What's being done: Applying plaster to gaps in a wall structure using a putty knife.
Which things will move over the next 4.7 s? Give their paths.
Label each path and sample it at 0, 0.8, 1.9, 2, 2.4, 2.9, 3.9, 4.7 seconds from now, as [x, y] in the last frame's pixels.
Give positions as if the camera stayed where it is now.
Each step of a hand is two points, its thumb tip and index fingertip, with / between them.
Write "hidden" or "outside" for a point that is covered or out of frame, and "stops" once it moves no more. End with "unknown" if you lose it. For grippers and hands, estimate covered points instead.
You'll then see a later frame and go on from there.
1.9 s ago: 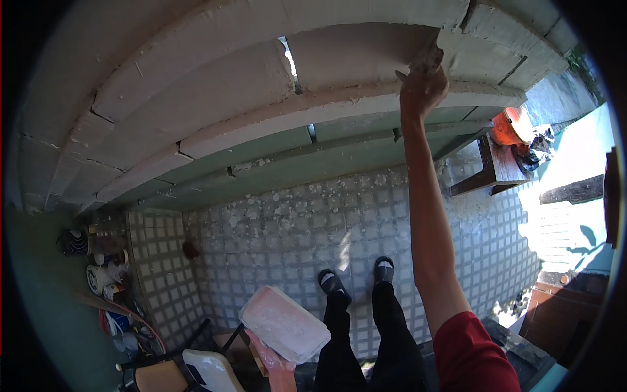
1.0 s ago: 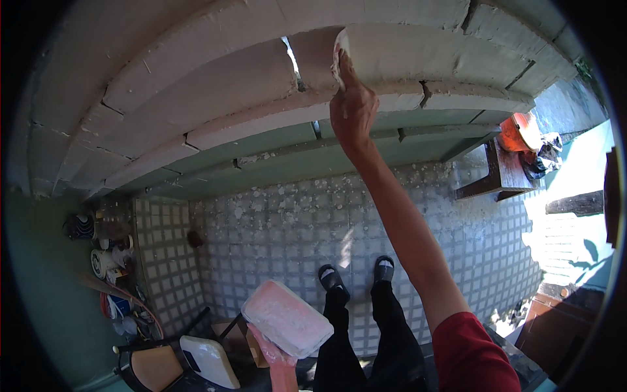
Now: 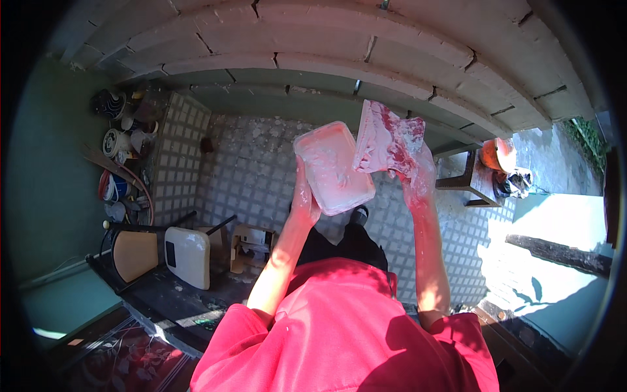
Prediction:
red putty scraper: [388, 141] [289, 146] [281, 106] [279, 103] [285, 89] [323, 80] [305, 40] [337, 54]
rectangular plastic tub of plaster: [333, 169] [283, 151] [265, 118] [261, 116] [261, 101] [276, 100] [239, 152] [238, 156]
left hand: [290, 160]/[314, 153] [246, 135]/[281, 133] [236, 100]/[263, 106] [235, 96]/[262, 103] [233, 80]/[262, 88] [247, 86]/[270, 91] [214, 141]/[230, 141] [214, 144]/[230, 144]
right hand: [404, 143]/[391, 133] [301, 144]/[301, 129] [293, 100]/[291, 95] [294, 99]/[294, 92] [296, 89]/[301, 80] [332, 87]/[333, 76] [301, 54]/[308, 40] [328, 68]/[337, 49]

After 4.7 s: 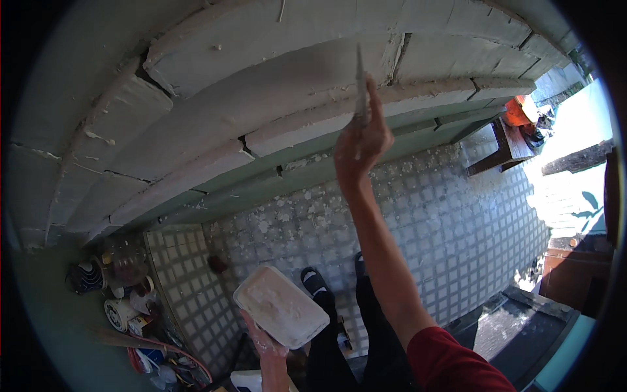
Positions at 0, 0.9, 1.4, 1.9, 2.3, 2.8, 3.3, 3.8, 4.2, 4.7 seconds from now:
red putty scraper: [362, 86] [331, 83] [388, 61] [380, 80] [280, 82] [384, 78] [292, 95] [295, 79] [380, 69] [301, 98]
rectangular plastic tub of plaster: [281, 307] [282, 310] [282, 312] [279, 315] [275, 321] [276, 323] [269, 323] [268, 322] [274, 320] [263, 324]
left hand: [239, 312]/[257, 292] [241, 316]/[257, 296] [242, 317]/[259, 297] [238, 323]/[255, 302] [233, 328]/[249, 308] [234, 329]/[250, 308] [230, 330]/[245, 309] [227, 327]/[244, 308] [232, 325]/[248, 305] [223, 330]/[239, 310]
right hand: [354, 117]/[359, 77] [331, 115]/[332, 85] [374, 95]/[384, 56] [368, 100]/[374, 68] [272, 105]/[270, 72] [377, 100]/[388, 74] [312, 132]/[306, 97] [310, 115]/[308, 77] [369, 99]/[378, 59] [300, 126]/[307, 93]

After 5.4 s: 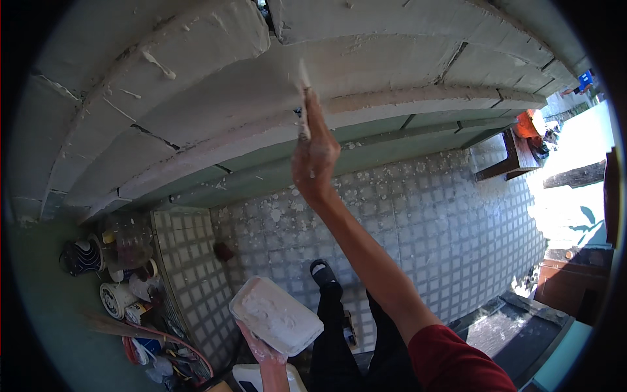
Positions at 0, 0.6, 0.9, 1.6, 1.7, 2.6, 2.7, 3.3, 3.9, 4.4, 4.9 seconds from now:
red putty scraper: [305, 90] [288, 70] [288, 72] [224, 109] [257, 106] [341, 73] [383, 82] [369, 84] [392, 79] [340, 71] [304, 86]
rectangular plastic tub of plaster: [276, 316] [260, 312] [257, 313] [251, 314] [254, 311] [275, 308] [276, 306] [277, 308] [279, 318] [278, 323] [283, 326]
left hand: [234, 321]/[251, 299] [218, 319]/[235, 298] [214, 318]/[231, 299] [209, 317]/[225, 297] [211, 314]/[229, 295] [230, 310]/[248, 289] [231, 310]/[248, 289] [232, 312]/[248, 290] [234, 324]/[251, 301] [235, 330]/[251, 306] [239, 336]/[254, 311]
right hand: [310, 118]/[322, 89] [265, 95]/[289, 64] [265, 101]/[286, 69] [243, 145]/[231, 119] [280, 148]/[275, 121] [348, 99]/[351, 71] [384, 101]/[399, 73] [369, 107]/[378, 76] [370, 106]/[382, 68] [354, 109]/[357, 66] [316, 115]/[309, 78]

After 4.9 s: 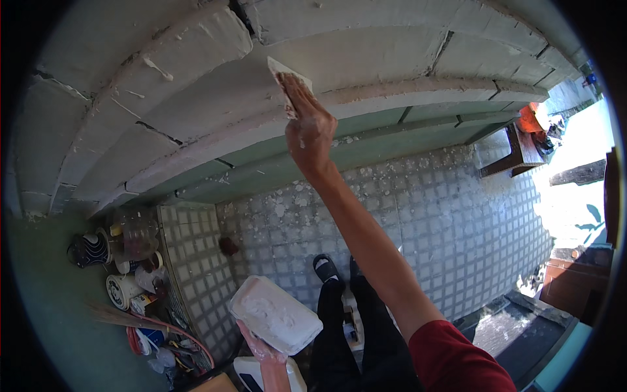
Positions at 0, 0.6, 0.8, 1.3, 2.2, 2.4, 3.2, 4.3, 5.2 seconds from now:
red putty scraper: [289, 84] [279, 106] [407, 74] [261, 99] [316, 76] [232, 107] [328, 79] [208, 117] [312, 71]
rectangular plastic tub of plaster: [276, 315] [278, 316] [279, 316] [274, 316] [235, 313] [237, 312] [234, 311] [226, 314] [229, 316]
left hand: [233, 323]/[249, 300] [235, 324]/[251, 301] [237, 325]/[253, 301] [232, 324]/[248, 302] [197, 317]/[214, 299] [197, 314]/[215, 297] [196, 312]/[215, 295] [189, 316]/[207, 299] [191, 317]/[210, 301]
right hand: [302, 110]/[293, 76] [309, 116]/[300, 90] [395, 89]/[407, 68] [288, 125]/[275, 88] [303, 101]/[310, 71] [257, 129]/[242, 95] [327, 105]/[333, 72] [224, 134]/[212, 107] [300, 93]/[302, 64]

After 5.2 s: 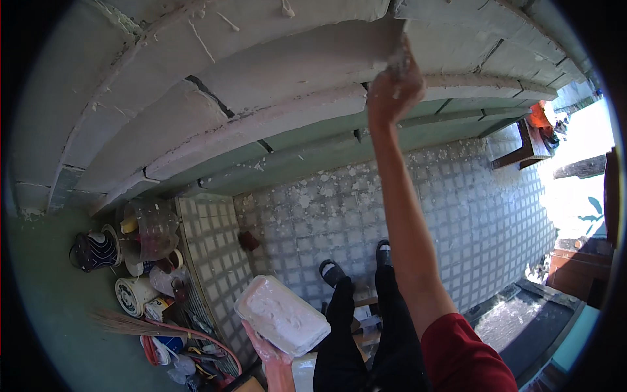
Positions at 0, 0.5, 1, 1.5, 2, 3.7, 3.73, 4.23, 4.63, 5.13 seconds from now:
red putty scraper: [399, 54] [353, 65] [363, 67] [374, 62] [402, 55] [309, 158] [308, 171] [337, 298] [301, 358] [349, 345]
rectangular plastic tub of plaster: [283, 316] [284, 314] [283, 315] [280, 316] [276, 314] [266, 313] [265, 316] [265, 327] [291, 340] [348, 326]
left hand: [239, 323]/[256, 301] [242, 320]/[258, 299] [239, 322]/[255, 300] [236, 325]/[252, 303] [233, 323]/[249, 302] [221, 319]/[240, 295] [219, 319]/[238, 295] [199, 323]/[247, 290] [215, 336]/[267, 297] [266, 328]/[318, 285]
right hand: [384, 73]/[388, 45] [349, 96]/[355, 63] [350, 95]/[358, 66] [354, 92]/[366, 63] [386, 78]/[392, 55] [319, 169]/[308, 151] [327, 181]/[316, 164] [366, 295]/[344, 253] [317, 353]/[325, 323] [360, 333]/[355, 305]

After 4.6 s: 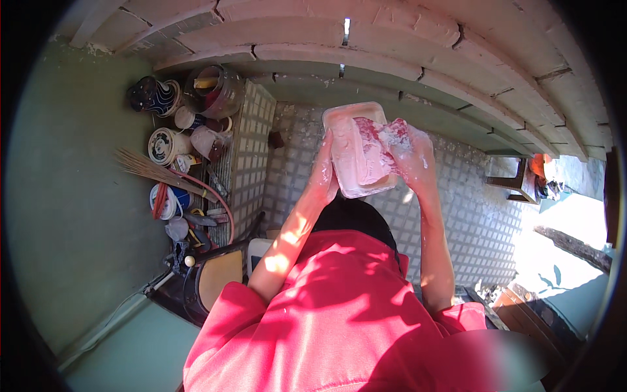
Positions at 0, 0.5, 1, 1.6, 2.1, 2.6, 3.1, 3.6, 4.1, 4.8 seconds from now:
red putty scraper: [371, 149] [391, 154] [411, 155] [401, 138] [365, 115] [377, 101] [375, 99] [406, 61] [367, 37] [373, 34]
rectangular plastic tub of plaster: [360, 150] [388, 153] [397, 158] [382, 137] [340, 117] [344, 108] [343, 102] [341, 98] [314, 125] [305, 137]
left hand: [327, 130]/[352, 128] [360, 131]/[379, 131] [372, 136]/[388, 134] [353, 112]/[376, 112] [310, 89]/[340, 94] [312, 80]/[341, 86] [316, 88]/[335, 89] [315, 87]/[328, 86] [288, 114]/[302, 113] [278, 128]/[291, 127]
right hand: [387, 138]/[389, 134] [400, 143]/[399, 137] [426, 147]/[424, 143] [413, 130]/[413, 127] [374, 109]/[373, 106] [391, 105]/[391, 95] [390, 103]/[386, 95] [406, 74]/[410, 66] [358, 47]/[368, 38] [361, 39]/[374, 33]

